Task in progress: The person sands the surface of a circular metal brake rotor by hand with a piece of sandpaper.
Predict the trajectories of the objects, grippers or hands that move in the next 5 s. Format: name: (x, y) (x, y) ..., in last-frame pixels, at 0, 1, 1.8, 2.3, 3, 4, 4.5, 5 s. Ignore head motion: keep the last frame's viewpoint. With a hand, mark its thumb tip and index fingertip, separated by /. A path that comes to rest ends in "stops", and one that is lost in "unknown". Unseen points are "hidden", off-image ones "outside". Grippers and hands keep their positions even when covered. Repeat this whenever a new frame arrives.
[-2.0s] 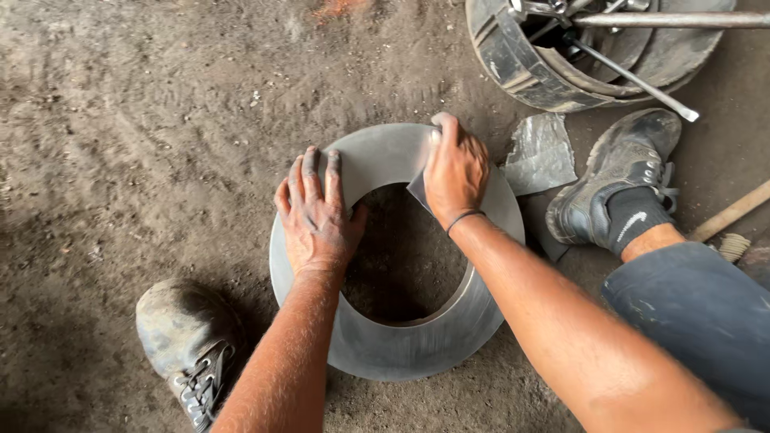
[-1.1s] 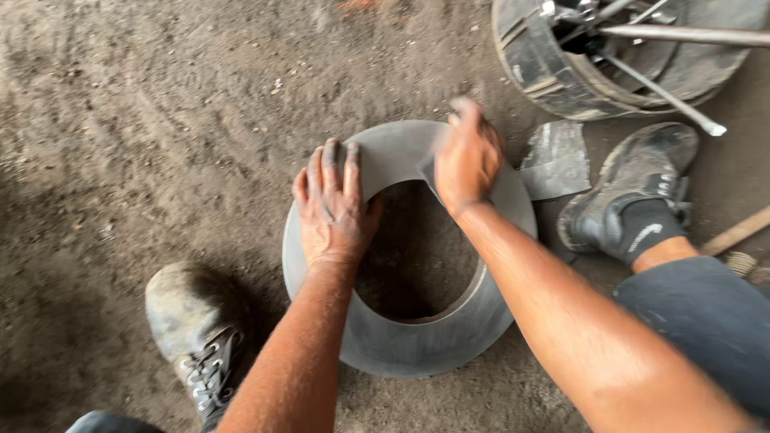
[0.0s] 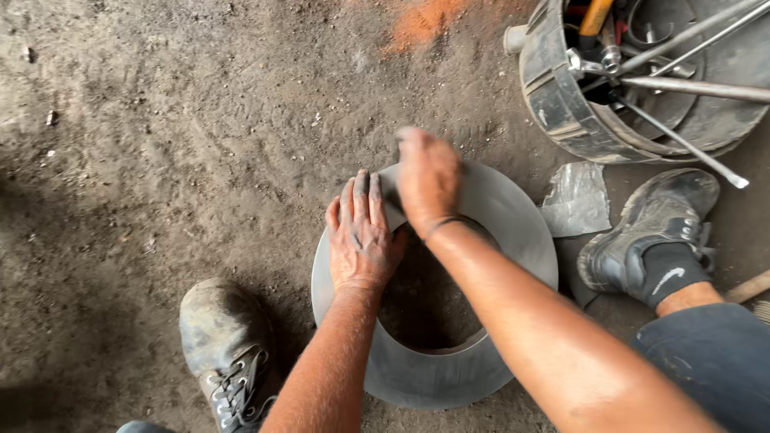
small dark piece of sandpaper: (397, 190) (411, 187) (460, 201) (456, 205) (384, 174) (462, 195) (422, 198) (452, 198)
left hand: (403, 232)/(372, 173) (403, 234)/(361, 175) (401, 233)/(359, 175) (404, 232)/(362, 175) (395, 224)/(361, 173) (404, 233)/(358, 175) (402, 237)/(359, 180) (377, 284)/(302, 257)
right hand: (407, 145)/(402, 133) (419, 139)/(415, 128) (488, 169)/(489, 152) (481, 160)/(482, 143) (391, 170)/(394, 157) (470, 181)/(478, 180) (423, 184)/(442, 182) (449, 185)/(470, 182)

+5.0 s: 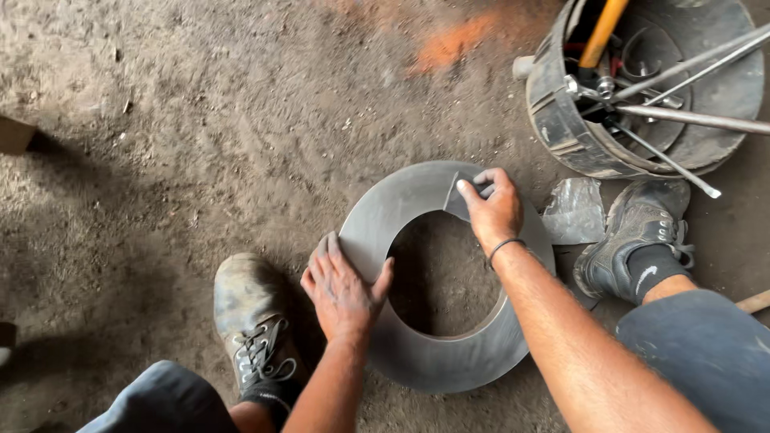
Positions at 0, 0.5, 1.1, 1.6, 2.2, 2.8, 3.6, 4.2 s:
small dark piece of sandpaper: (461, 197) (382, 213) (416, 193) (411, 199) (368, 230) (350, 238) (352, 228) (362, 209)
right hand: (459, 185)/(477, 184) (375, 203)/(392, 198) (408, 179)/(424, 176) (404, 185)/(422, 182) (363, 224)/(377, 216) (344, 227)/(358, 219) (346, 218)/(360, 211) (358, 199)/(373, 199)

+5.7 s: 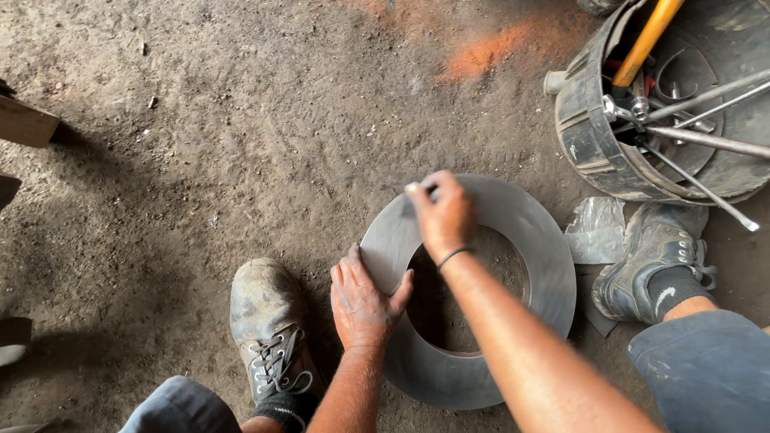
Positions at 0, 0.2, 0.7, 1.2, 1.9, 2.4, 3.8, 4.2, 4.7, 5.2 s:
small dark piece of sandpaper: (416, 201) (377, 224) (449, 194) (412, 216) (423, 222) (434, 211) (429, 202) (416, 212) (461, 194) (444, 203)
left hand: (411, 274)/(351, 246) (414, 282)/(353, 247) (412, 275)/(352, 247) (412, 274)/(353, 248) (412, 274)/(352, 249) (419, 268)/(379, 206) (418, 261)/(374, 208) stops
right hand: (411, 187)/(425, 190) (372, 211)/(388, 212) (449, 178)/(462, 183) (407, 205)/(418, 208) (413, 214)/(428, 213) (427, 203)/(444, 203) (421, 193)/(433, 192) (413, 204)/(423, 206) (460, 182)/(473, 186) (440, 191)/(452, 194)

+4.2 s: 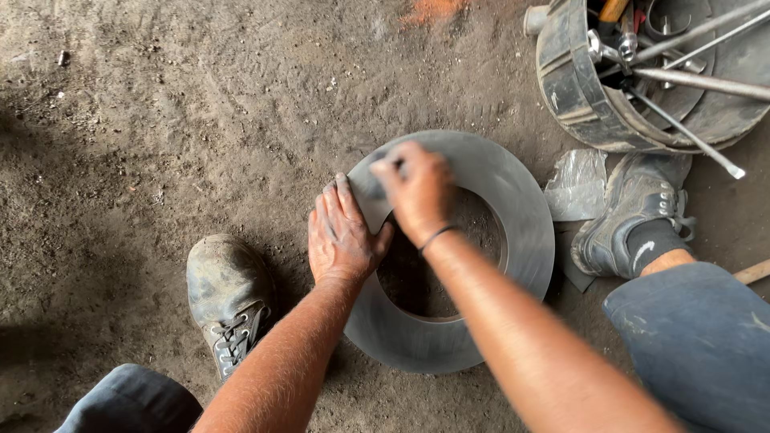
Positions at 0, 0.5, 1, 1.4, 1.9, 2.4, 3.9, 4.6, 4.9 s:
small dark piece of sandpaper: (381, 176) (431, 154) (412, 165) (373, 178) (412, 165) (462, 153) (369, 171) (367, 168) (457, 161)
left hand: (387, 228)/(335, 174) (385, 230)/(335, 176) (388, 230)/(336, 173) (386, 224)/(356, 169) (390, 226)/(382, 183) (391, 227)/(371, 199) stops
right hand: (377, 167)/(389, 169) (429, 140)/(443, 144) (407, 151)/(421, 154) (372, 168)/(388, 168) (408, 150)/(419, 152) (465, 141)/(476, 147) (371, 173)/(387, 174) (367, 169)/(380, 168) (459, 137)/(468, 140)

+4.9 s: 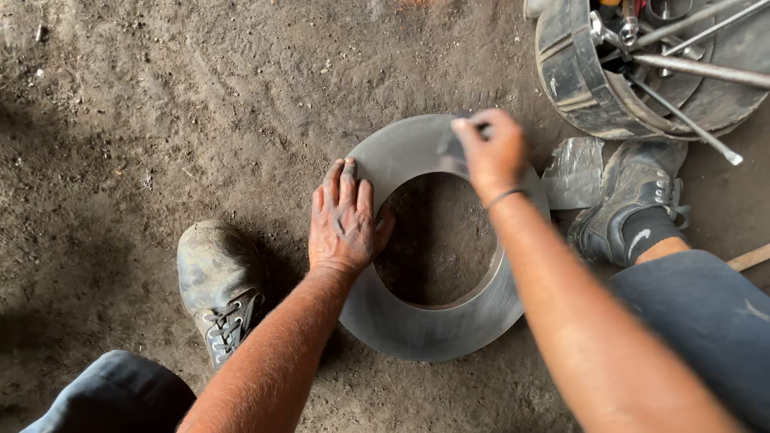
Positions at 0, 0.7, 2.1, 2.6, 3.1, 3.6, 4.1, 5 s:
small dark piece of sandpaper: (455, 146) (473, 138) (465, 137) (403, 145) (376, 154) (448, 136) (432, 141) (476, 140)
right hand: (457, 121)/(466, 124) (470, 117)/(481, 122) (464, 119)/(476, 124) (399, 132)/(412, 135) (376, 142)/(388, 145) (446, 122)/(460, 128) (433, 124)/(444, 127) (477, 122)/(489, 128)

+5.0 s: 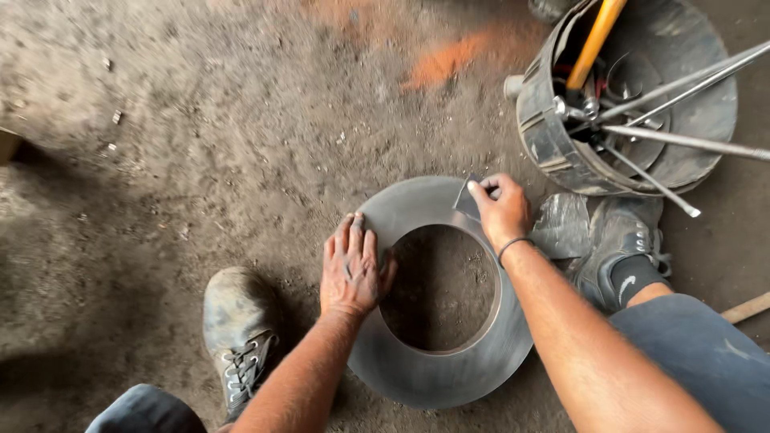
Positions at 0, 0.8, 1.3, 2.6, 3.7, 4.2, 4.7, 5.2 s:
small dark piece of sandpaper: (469, 198) (497, 311) (497, 308) (514, 274) (511, 323) (527, 257) (515, 326) (514, 245)
left hand: (392, 256)/(367, 226) (364, 283)/(356, 257) (365, 284)/(357, 262) (371, 281)/(363, 258) stops
right hand: (469, 184)/(481, 189) (497, 297)/(509, 303) (497, 296)/(508, 302) (515, 265)/(526, 270) (514, 311)/(523, 321) (530, 241)/(537, 249) (513, 308)/(522, 314) (515, 239)/(524, 243)

